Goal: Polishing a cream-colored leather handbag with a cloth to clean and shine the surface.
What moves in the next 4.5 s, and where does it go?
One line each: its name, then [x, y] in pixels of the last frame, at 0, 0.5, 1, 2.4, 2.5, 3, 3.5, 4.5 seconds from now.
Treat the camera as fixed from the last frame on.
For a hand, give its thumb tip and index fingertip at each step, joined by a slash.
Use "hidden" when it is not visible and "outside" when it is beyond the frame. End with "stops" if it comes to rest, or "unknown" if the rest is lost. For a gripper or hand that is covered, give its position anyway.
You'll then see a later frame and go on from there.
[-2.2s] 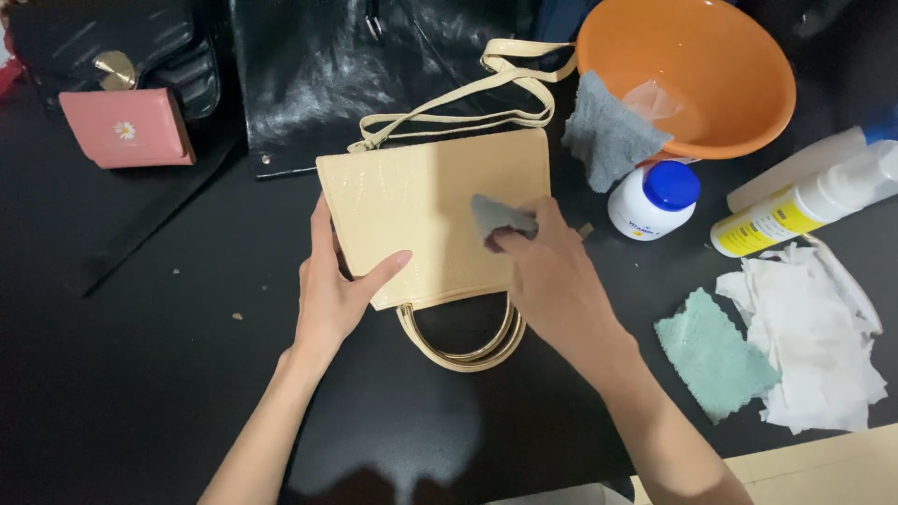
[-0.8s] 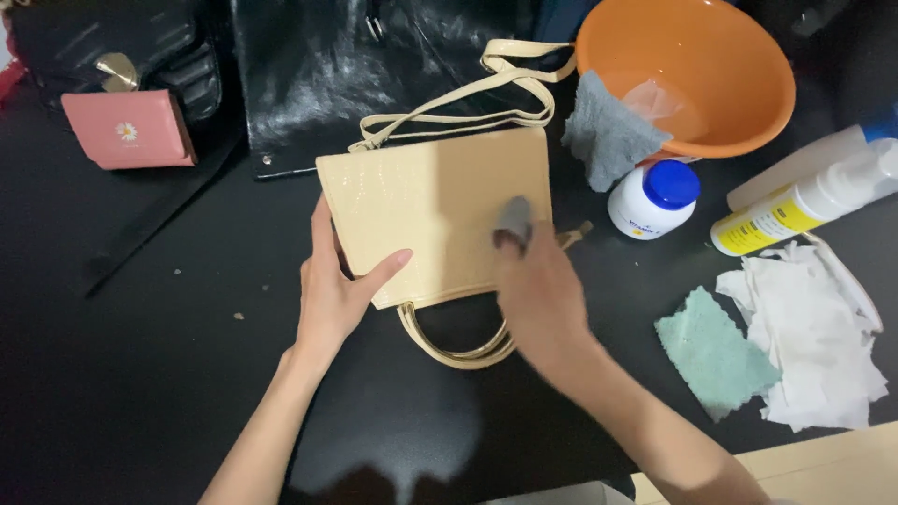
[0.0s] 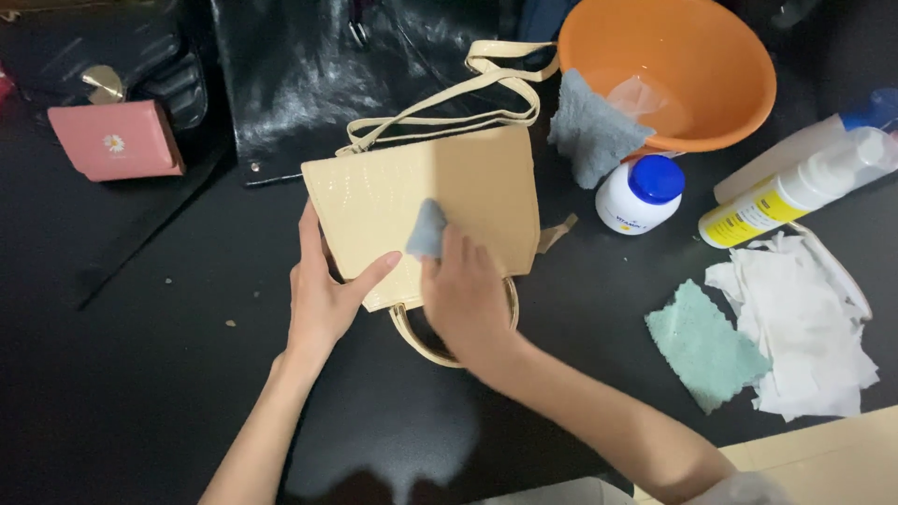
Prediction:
small grey polishing cloth: [428, 230] [427, 246] [429, 263] [540, 258] [532, 260] [442, 270] [456, 284] [412, 296]
right hand: [434, 264]/[446, 258] [440, 276]/[447, 285] [445, 295]/[452, 298] [534, 289]/[544, 305] [526, 291]/[536, 309] [467, 297]/[474, 309] [481, 312]/[489, 324] [453, 307]/[452, 307]

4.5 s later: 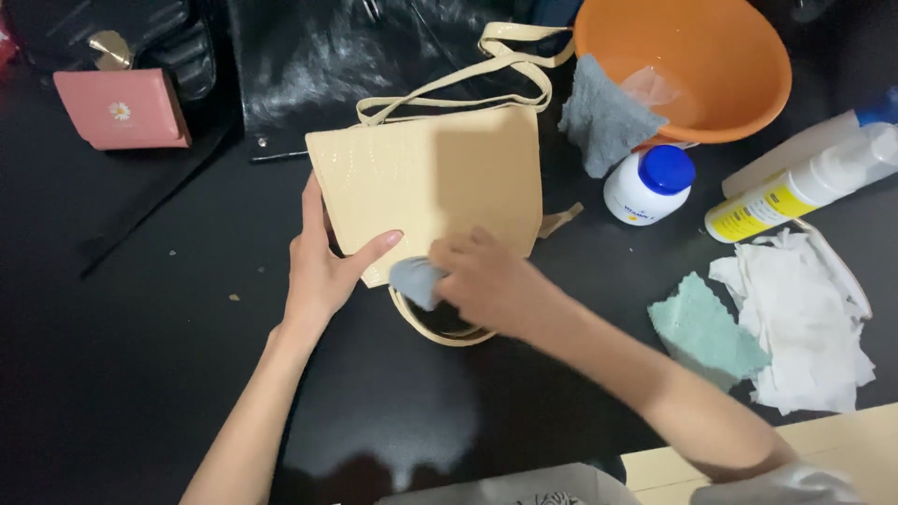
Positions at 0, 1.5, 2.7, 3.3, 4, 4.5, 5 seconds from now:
small grey polishing cloth: [417, 281] [496, 270] [450, 258] [376, 351] [456, 261] [431, 265] [438, 253]
left hand: [398, 235]/[310, 161] [277, 199]/[325, 160] [309, 188]/[327, 158] [289, 186]/[334, 164] [313, 190]/[334, 162] [321, 195]/[336, 166] [322, 191]/[333, 160]
right hand: [458, 292]/[457, 293] [518, 269]/[534, 290] [473, 274]/[466, 288] [414, 349]/[415, 368] [470, 271]/[491, 274] [443, 275]/[452, 288] [462, 275]/[460, 285]

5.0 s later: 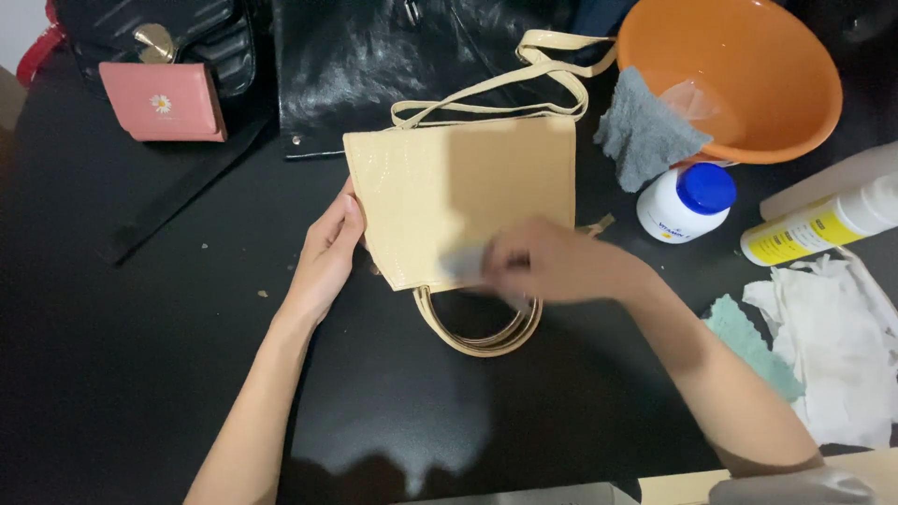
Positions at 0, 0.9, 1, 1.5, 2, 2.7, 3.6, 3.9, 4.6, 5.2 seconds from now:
small grey polishing cloth: [467, 262] [469, 173] [464, 173] [442, 168] [403, 156] [463, 183] [476, 303] [468, 291] [474, 178] [607, 199]
left hand: [356, 196]/[366, 164] [350, 195]/[371, 164] [339, 192]/[370, 166] [304, 193]/[363, 174] [296, 193]/[364, 170] [297, 194]/[364, 172] [309, 192]/[362, 174] [312, 190]/[363, 174] [317, 189]/[362, 173] [343, 199]/[332, 159]
right hand: [491, 286]/[487, 296] [482, 203]/[473, 210] [477, 203]/[470, 208] [457, 195]/[460, 197] [435, 180]/[438, 187] [481, 217]/[481, 223] [511, 297]/[508, 307] [508, 294]/[506, 305] [501, 236]/[494, 241] [609, 223]/[615, 255]

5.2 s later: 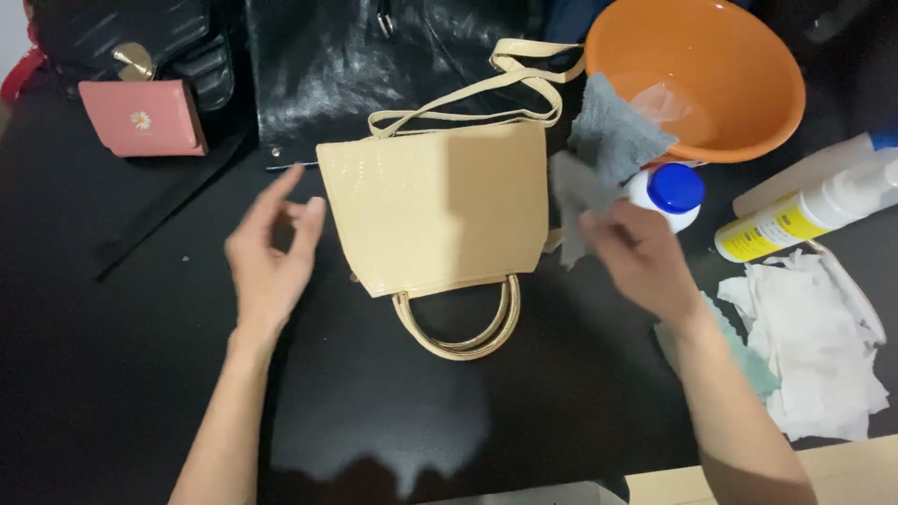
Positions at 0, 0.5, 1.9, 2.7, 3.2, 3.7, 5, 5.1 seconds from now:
small grey polishing cloth: [577, 201] [532, 287] [458, 297] [420, 323] [438, 346] [570, 316] [411, 295] [408, 296]
left hand: [319, 207]/[307, 168] [420, 350]/[423, 275] [379, 301]/[344, 226] [383, 297]/[397, 308] [377, 296]/[404, 304] [441, 362]/[426, 336] [403, 300]/[402, 284] [390, 312]/[391, 282]
right hand: [580, 223]/[587, 255] [556, 318]/[534, 318] [495, 302]/[498, 308] [430, 342]/[449, 340] [465, 359]/[468, 363] [584, 334]/[582, 344] [419, 312]/[447, 328] [413, 317]/[443, 339]

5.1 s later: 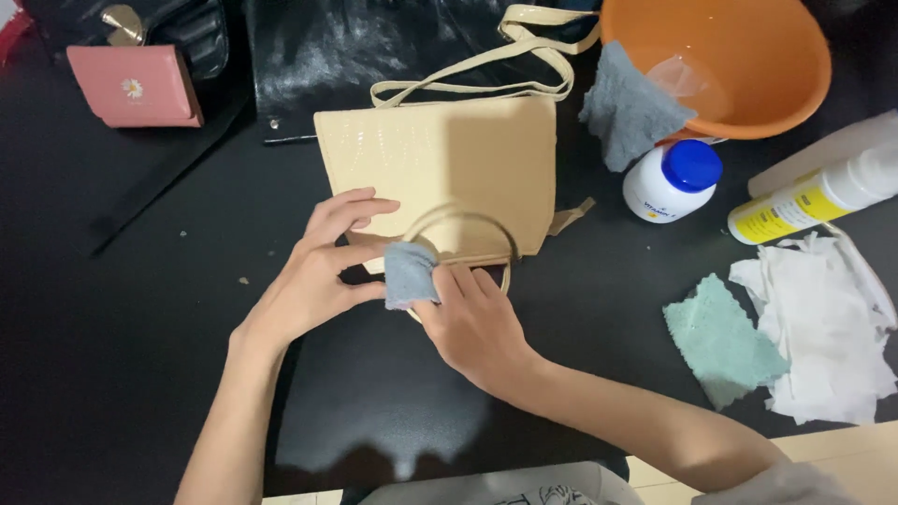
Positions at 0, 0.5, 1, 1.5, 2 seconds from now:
cream leather handbag: [441, 182] [437, 184] [436, 187] [439, 184] [443, 151]
small grey polishing cloth: [410, 275] [413, 258] [513, 233] [569, 285] [597, 278]
left hand: [391, 291]/[392, 260] [404, 301]/[400, 239] [406, 287]/[405, 225] [415, 317]/[417, 293] [408, 220]/[412, 186]
right hand: [415, 297]/[445, 320] [415, 270]/[447, 294] [523, 258]/[512, 245] [577, 301]/[571, 302] [608, 296]/[607, 316]

